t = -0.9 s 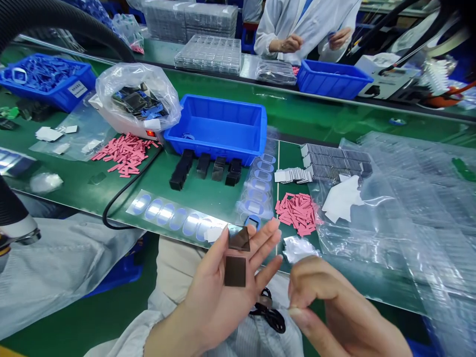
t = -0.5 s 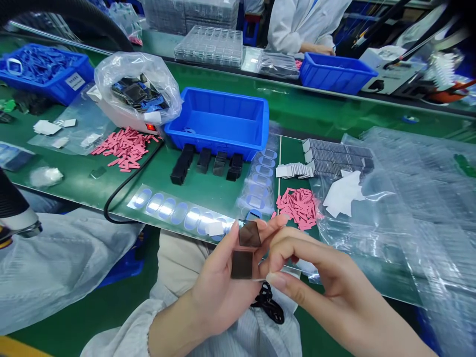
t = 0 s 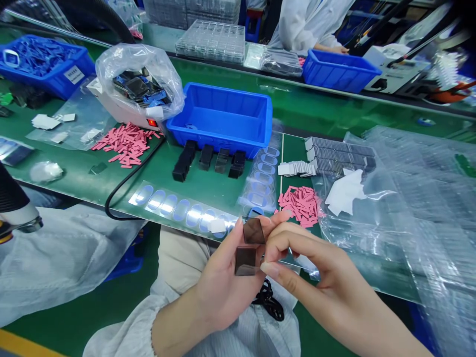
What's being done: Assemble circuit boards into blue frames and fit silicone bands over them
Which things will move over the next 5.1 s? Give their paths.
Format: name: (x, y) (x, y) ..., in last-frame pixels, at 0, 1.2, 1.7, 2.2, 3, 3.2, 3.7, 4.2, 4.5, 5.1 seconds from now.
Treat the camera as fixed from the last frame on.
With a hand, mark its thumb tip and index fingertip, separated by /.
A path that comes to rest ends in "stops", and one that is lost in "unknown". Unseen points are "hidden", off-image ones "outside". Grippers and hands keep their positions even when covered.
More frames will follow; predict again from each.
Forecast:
dark square glass panel: (254, 231) (243, 228) (256, 249) (263, 259) (275, 267) (275, 265) (278, 267) (280, 267) (282, 270) (285, 273)
dark square film piece: (245, 261) (241, 269) (240, 286) (242, 299) (244, 280) (244, 279) (243, 282) (246, 281) stops
left hand: (240, 213)/(272, 223) (231, 214)/(257, 218) (253, 238)/(268, 239) (248, 242)/(278, 255) (276, 273)/(280, 257) (276, 276)/(284, 258) (278, 285)/(289, 260) (279, 279)/(291, 261) (283, 282)/(293, 262) (282, 288)/(294, 265)
right hand: (267, 258)/(275, 276) (266, 294)/(248, 291) (261, 257)/(249, 229) (249, 272)/(268, 255) (295, 258)/(295, 263) (298, 255)/(297, 263) (300, 251)/(295, 263) (305, 256)/(300, 268) stops

